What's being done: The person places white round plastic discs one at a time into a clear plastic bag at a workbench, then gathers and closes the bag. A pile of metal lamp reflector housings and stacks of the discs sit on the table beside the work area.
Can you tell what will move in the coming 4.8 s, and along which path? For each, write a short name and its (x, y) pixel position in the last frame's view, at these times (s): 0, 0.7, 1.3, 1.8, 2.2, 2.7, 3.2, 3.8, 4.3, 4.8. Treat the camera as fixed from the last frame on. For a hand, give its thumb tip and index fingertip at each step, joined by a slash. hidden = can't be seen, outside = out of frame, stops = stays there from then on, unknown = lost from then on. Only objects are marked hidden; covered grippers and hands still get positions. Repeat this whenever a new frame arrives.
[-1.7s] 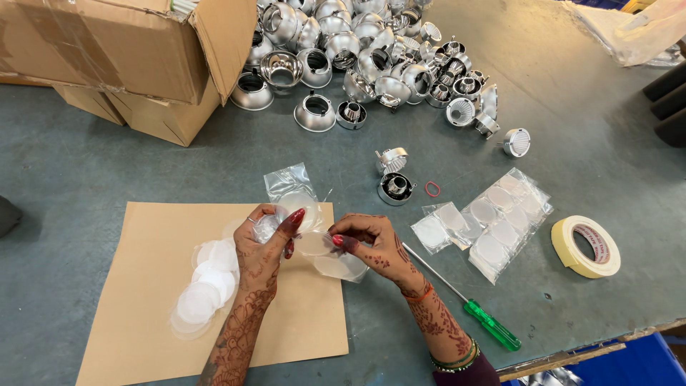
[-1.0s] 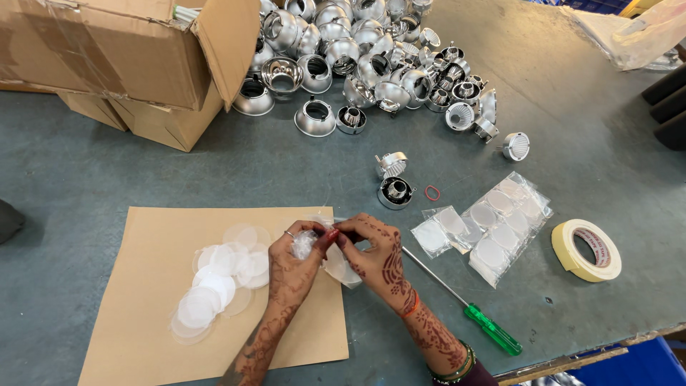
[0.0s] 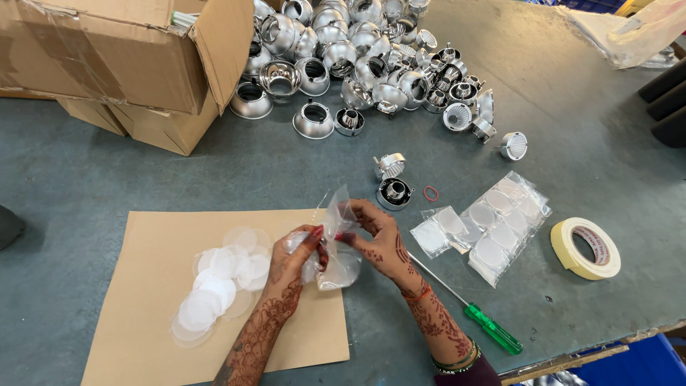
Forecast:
clear crinkled plastic bag: (330, 247) (334, 255) (324, 250) (327, 257) (327, 256) (331, 263) (307, 238) (316, 219) (307, 223) (315, 250)
left hand: (319, 233)/(326, 239) (323, 238)/(317, 240) (317, 233)/(312, 238) (316, 234)/(307, 232) (313, 237)/(318, 236) (335, 248)/(329, 243) (305, 243)/(306, 231) (303, 223)/(300, 220) (318, 231)/(316, 229) (323, 237)/(330, 239)
right hand: (343, 238)/(340, 211) (349, 232)/(346, 237) (347, 227)/(346, 210) (341, 227)/(342, 223) (352, 209)/(350, 207) (340, 234)/(333, 221) (385, 199)/(376, 199) (346, 219)/(355, 221) (344, 229)/(344, 232) (339, 227)/(342, 202)

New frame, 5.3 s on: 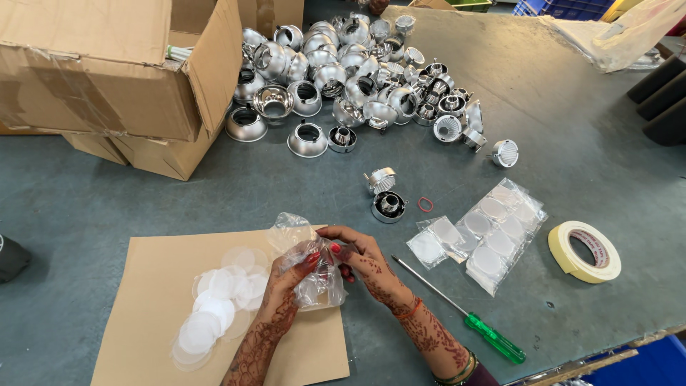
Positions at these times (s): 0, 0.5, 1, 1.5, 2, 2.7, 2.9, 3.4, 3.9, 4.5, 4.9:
clear crinkled plastic bag: (311, 268) (286, 245) (286, 246) (282, 240) (316, 222) (315, 221) (310, 221) (298, 223) (279, 240) (304, 233) (304, 230)
small stack of translucent white discs: hidden (398, 219) (366, 249) hidden hidden hidden hidden hidden hidden hidden hidden
left hand: (308, 260)/(322, 248) (277, 249)/(289, 234) (278, 248)/(292, 237) (271, 245)/(285, 236) (325, 254)/(323, 256) (312, 248)/(316, 254) (308, 250)/(315, 253) (284, 241)/(296, 243) (275, 238)/(277, 240) (322, 255)/(324, 261) (298, 253)/(303, 258)
right hand: (336, 249)/(320, 235) (407, 198)/(390, 193) (373, 217)/(362, 237) (329, 257)/(325, 264) (336, 249)/(339, 245) (331, 256)/(332, 251) (336, 245)/(340, 244) (334, 253)/(334, 234) (307, 290)/(314, 275) (329, 256)/(338, 254) (347, 237)/(354, 237)

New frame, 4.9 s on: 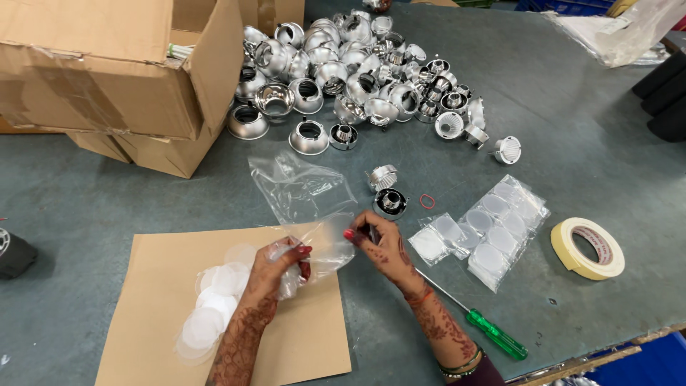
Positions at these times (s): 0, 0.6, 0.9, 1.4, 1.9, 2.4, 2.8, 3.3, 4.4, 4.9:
clear crinkled plastic bag: (305, 227) (304, 229) (311, 236) (336, 237) (321, 254) (319, 246) (331, 249) (325, 257) (322, 248) (312, 240)
left hand: (299, 250)/(304, 255) (309, 256)/(310, 257) (301, 261)/(307, 260) (315, 240)/(317, 237) (303, 244)/(306, 243) (304, 245)/(301, 241) (321, 245)/(328, 249) (319, 249)/(322, 248) (301, 238)/(308, 244) (289, 233)/(300, 242)
right hand: (348, 234)/(356, 234) (326, 259)/(332, 258) (358, 243)/(345, 240) (374, 235)/(363, 234) (347, 239)/(349, 227) (354, 228)/(346, 234) (353, 234)/(355, 219) (323, 268)/(327, 242) (398, 211)/(399, 208) (403, 202)/(386, 193)

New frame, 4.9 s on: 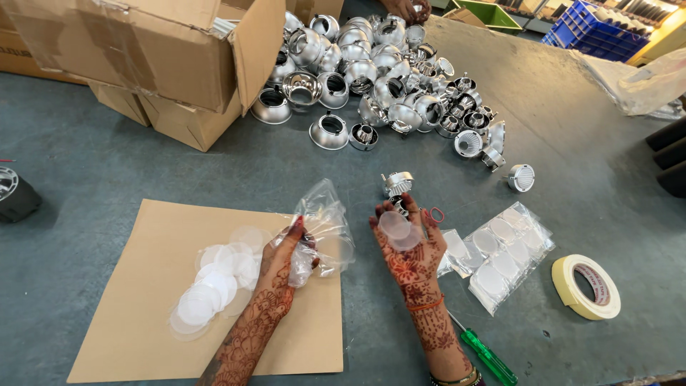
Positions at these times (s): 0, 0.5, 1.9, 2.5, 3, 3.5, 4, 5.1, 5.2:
clear crinkled plastic bag: (318, 234) (319, 229) (326, 238) (320, 246) (321, 230) (333, 234) (351, 231) (327, 237) (350, 223)
small stack of translucent white discs: (399, 229) hidden hidden hidden (373, 238) (405, 233) (203, 301) (211, 287) (211, 287)
left hand: (297, 223)/(306, 234) (294, 219)/(304, 227) (328, 249)/(327, 254) (324, 247)/(327, 238) (305, 249)/(319, 234) (328, 243)/(329, 237) (338, 249)/(324, 220) (320, 240)/(297, 195) (293, 223)/(291, 191)
right hand: (416, 211)/(401, 199) (337, 249)/(342, 251) (352, 240)/(356, 247) (337, 260)/(331, 234) (390, 235)/(362, 218) (422, 214)/(402, 202) (209, 297)/(187, 269) (319, 260)/(342, 210) (351, 240)/(355, 199)

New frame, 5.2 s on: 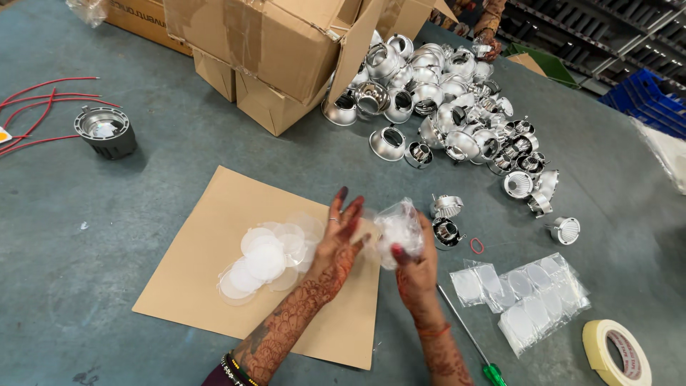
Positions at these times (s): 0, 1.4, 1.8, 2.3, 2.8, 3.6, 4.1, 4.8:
clear crinkled plastic bag: (397, 233) hidden (371, 248) (377, 261) (384, 274) (358, 269) (351, 278) (358, 283)
left hand: (346, 219)/(345, 189) (353, 220)/(354, 244) (349, 224)/(391, 233) (380, 255)/(410, 256) (356, 231)/(394, 238) (361, 232)/(363, 252) (356, 227)/(363, 246) (337, 225)/(376, 211)
right hand: (397, 248)/(404, 211) (344, 287)/(337, 257) (355, 269)/(351, 242) (393, 248)/(393, 256) (365, 269)/(382, 253) (339, 280)/(369, 234) (340, 282)/(360, 236) (352, 275)/(355, 262)

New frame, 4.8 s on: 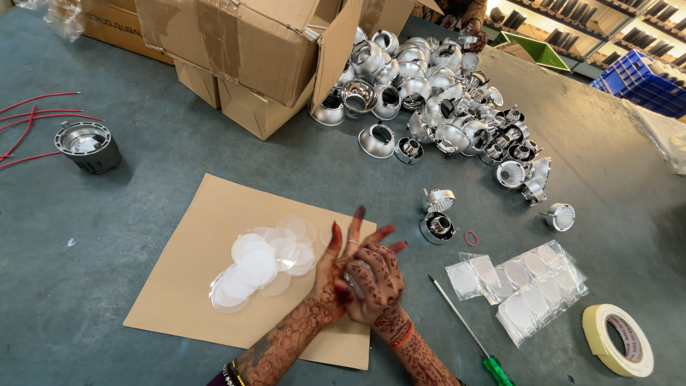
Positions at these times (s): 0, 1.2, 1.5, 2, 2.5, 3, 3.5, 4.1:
clear crinkled plastic bag: (354, 283) (362, 223) (367, 221) (342, 242) (359, 274) (369, 289) (366, 278) (356, 272)
small clear packet of white discs: (472, 277) (472, 277) (472, 277) (472, 277) (472, 277) (472, 277) (518, 261) (374, 232)
left hand: (329, 226)/(368, 209) (353, 228)/(357, 214) (354, 226)/(355, 213) (355, 231)/(350, 224) (373, 243)/(378, 250) (383, 259)/(395, 257) (375, 242)/(383, 250) (364, 237)/(370, 238)
right hand: (348, 275)/(350, 262) (367, 251)/(380, 206) (377, 245)/(378, 217) (387, 256)/(381, 244) (467, 289)/(499, 272) (496, 278)/(507, 267) (549, 256)/(556, 247) (398, 245)/(399, 220)

